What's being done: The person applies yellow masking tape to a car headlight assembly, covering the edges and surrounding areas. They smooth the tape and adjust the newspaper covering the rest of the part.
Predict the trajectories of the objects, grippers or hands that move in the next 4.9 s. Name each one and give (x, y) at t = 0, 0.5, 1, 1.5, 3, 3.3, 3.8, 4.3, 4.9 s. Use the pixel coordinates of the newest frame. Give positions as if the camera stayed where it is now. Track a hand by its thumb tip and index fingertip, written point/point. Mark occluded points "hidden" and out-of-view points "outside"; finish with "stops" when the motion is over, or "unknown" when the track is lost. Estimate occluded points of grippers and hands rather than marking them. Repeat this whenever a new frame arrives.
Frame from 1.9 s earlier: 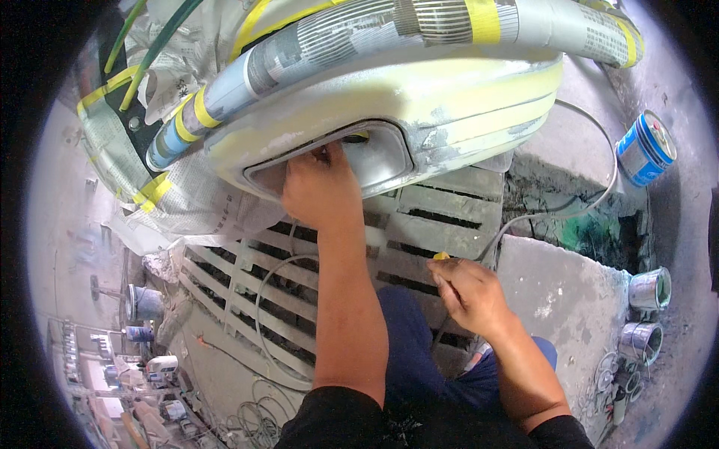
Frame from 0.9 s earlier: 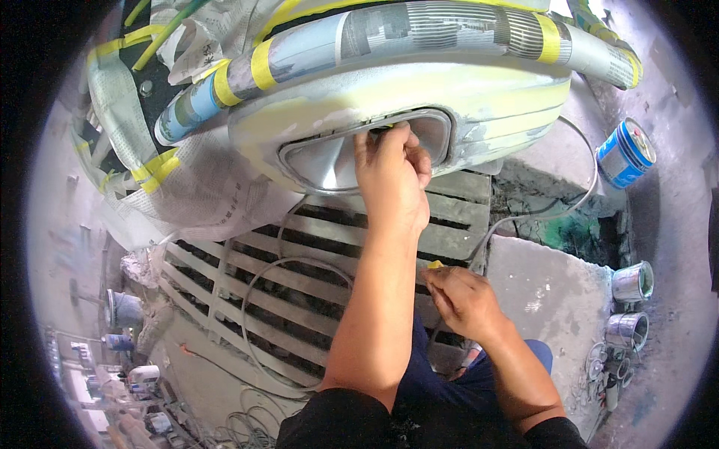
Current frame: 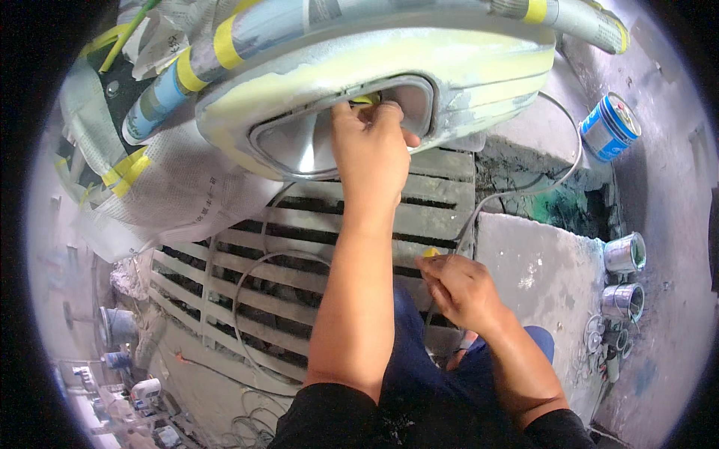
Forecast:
yellow masking tape roll: (431, 255) (434, 260) (447, 259) (435, 262) (453, 245) (449, 251) (441, 254) stops
left hand: (395, 109)/(376, 97) (394, 109)/(368, 94) (376, 107)/(363, 98) (423, 264)/(420, 239) (345, 135)/(346, 111) (341, 128)/(345, 112) (348, 117)/(338, 104) (345, 110)/(354, 106) (380, 101)/(376, 97)
right hand: (430, 280)/(420, 263) (429, 290)/(417, 267) (441, 288)/(432, 267) (441, 285)/(439, 240) (450, 269)/(449, 252) (447, 272)/(443, 257) (447, 277)/(438, 255) stops

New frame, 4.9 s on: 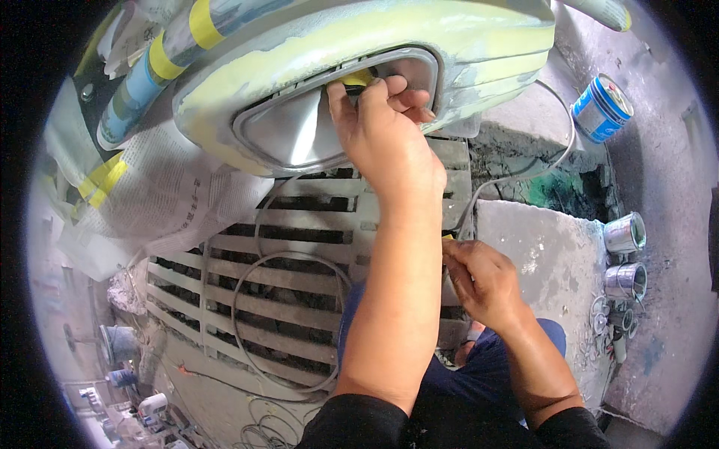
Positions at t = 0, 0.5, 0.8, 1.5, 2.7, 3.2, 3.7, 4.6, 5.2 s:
yellow masking tape roll: (447, 239) (449, 238) (446, 240) (447, 242) (446, 264) hidden outside hidden hidden
short yellow tape piece: (336, 82) (343, 86) (337, 85) (331, 86) (338, 120) (337, 193) (329, 185) (321, 81) (318, 82)
left hand: (376, 81)/(371, 78) (390, 81)/(391, 86) (387, 91)/(377, 90) (373, 92)/(357, 91) (350, 154)/(333, 135) (337, 224)/(330, 204) (332, 230)/(328, 194) (355, 144)/(344, 79) (348, 139)/(348, 102)

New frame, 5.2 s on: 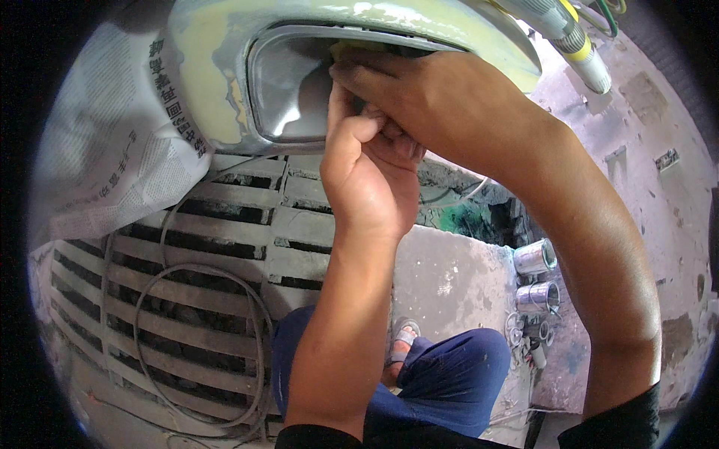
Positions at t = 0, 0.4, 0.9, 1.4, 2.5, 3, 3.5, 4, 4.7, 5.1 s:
left hand: (356, 121)/(372, 82) (348, 110)/(361, 64) (363, 117)/(370, 73) (323, 180)/(320, 140) (414, 100)/(385, 71) (411, 96)/(381, 59) (378, 116)/(364, 71) (354, 83)/(331, 77) (352, 71)/(324, 83) (388, 125)/(398, 109)
right hand: (393, 105)/(347, 69) (370, 107)/(358, 83) (382, 117)/(344, 78) (374, 121)/(338, 84) (463, 300)/(461, 273) (459, 319)/(456, 298) (455, 323)/(452, 306) stops

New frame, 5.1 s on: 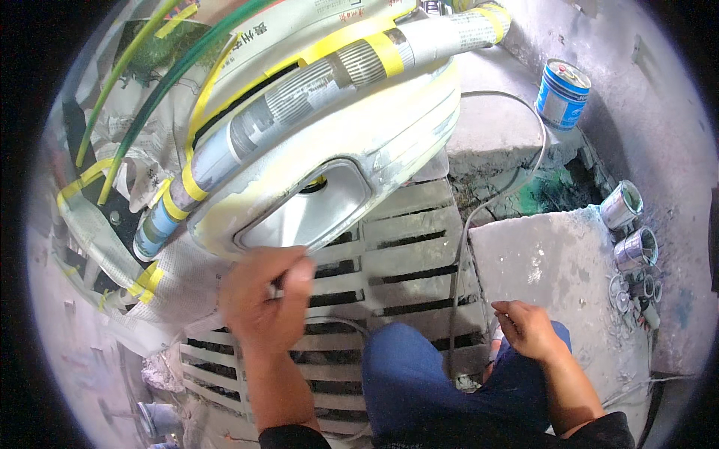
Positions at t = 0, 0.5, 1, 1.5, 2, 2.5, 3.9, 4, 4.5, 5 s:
yellow masking tape roll: hidden (357, 38) (371, 51) (440, 321) (426, 312) (428, 313) (439, 381) (429, 365) (454, 319) outside
long yellow tape strip: hidden hidden hidden hidden hidden (411, 318) (354, 278) (342, 275) (327, 250) (321, 251)
left hand: (298, 256)/(294, 249) (320, 49)/(310, 39) (326, 201)/(313, 160) (421, 336)/(416, 306) (404, 330)/(395, 314) (402, 320)/(392, 319) (340, 286)/(340, 289) (317, 278)/(317, 282) (300, 254)/(299, 256) (297, 254)/(297, 258)
right hand: (504, 322)/(496, 306) (498, 321)/(490, 306) (501, 319)/(495, 300) (459, 349)/(454, 312) (437, 348)/(430, 315) (430, 332)/(428, 290) (426, 424)/(405, 431) (436, 399)/(421, 393) (468, 329)/(448, 304) outside/(442, 429)

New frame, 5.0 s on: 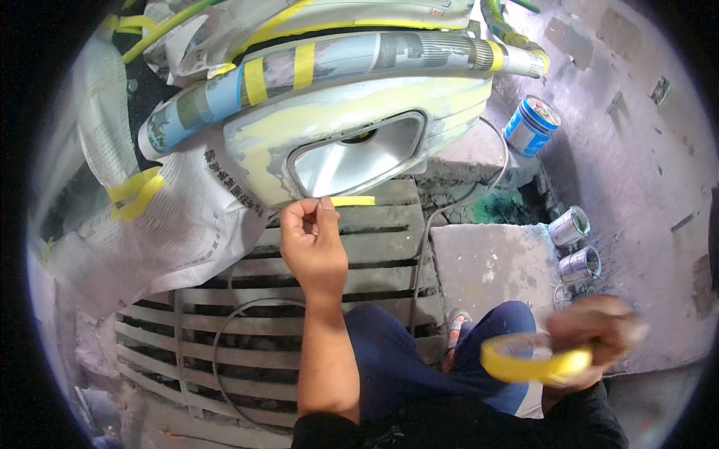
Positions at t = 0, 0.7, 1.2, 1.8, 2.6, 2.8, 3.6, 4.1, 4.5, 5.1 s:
yellow masking tape roll: (535, 357) (413, 230) (407, 223) (389, 208) (394, 205) (391, 203) (392, 197) (393, 196) (385, 195) (377, 192)
long yellow tape strip: (352, 201) (366, 174) (362, 172) (365, 135) (343, 146) (342, 148) (352, 149) (354, 148) (355, 147) (360, 144)
left hand: (325, 200)/(321, 206) (340, 177)/(331, 182) (340, 172)/(333, 166) (350, 183)/(342, 160) (333, 177)/(342, 160) (333, 171)/(342, 157) (343, 157)/(354, 157) (354, 144)/(370, 159) (350, 152)/(372, 145) (340, 178)/(348, 152)
right hand: (535, 373)/(554, 307) (384, 186)/(379, 147) (385, 179)/(377, 149) (393, 170)/(374, 134) (387, 169)/(361, 140) (386, 167)/(359, 139) (377, 165)/(365, 144) (378, 165)/(371, 145) (380, 158)/(381, 143) (374, 160)/(375, 146)

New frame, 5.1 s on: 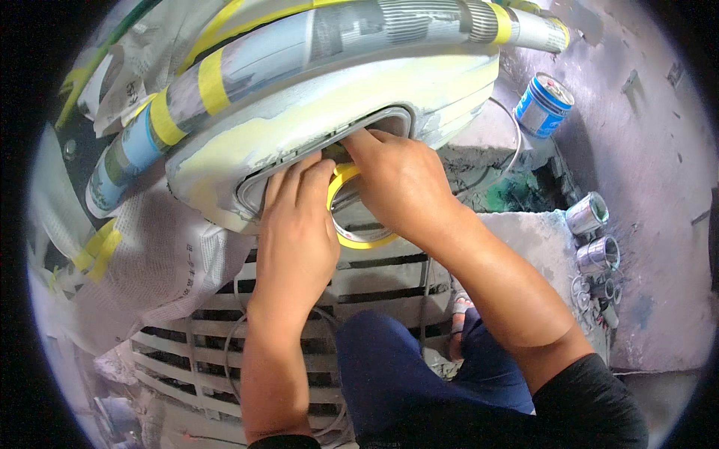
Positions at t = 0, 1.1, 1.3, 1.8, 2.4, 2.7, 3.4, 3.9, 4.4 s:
yellow masking tape roll: (364, 205) (373, 246) (389, 259) (424, 322) (428, 318) (430, 313) (420, 272) (433, 261) (436, 258)
long yellow tape strip: (335, 152) (348, 144) (348, 145) (329, 144) hidden hidden (333, 143) stops
left hand: (315, 196)/(322, 163) (323, 191)/(318, 172) (319, 188)/(320, 171) (311, 151)/(297, 143) (322, 147)/(299, 148) (332, 147)/(318, 141) (373, 207)/(354, 190) (383, 147)/(348, 139) (372, 168)/(341, 152)
right hand: (358, 167)/(357, 150) (365, 207)/(356, 177) (385, 226)/(371, 189) (423, 301)/(404, 269) (424, 302)/(404, 269) (435, 294)/(409, 265) (425, 277)/(420, 229) (435, 270)/(431, 229) (437, 268)/(434, 229)

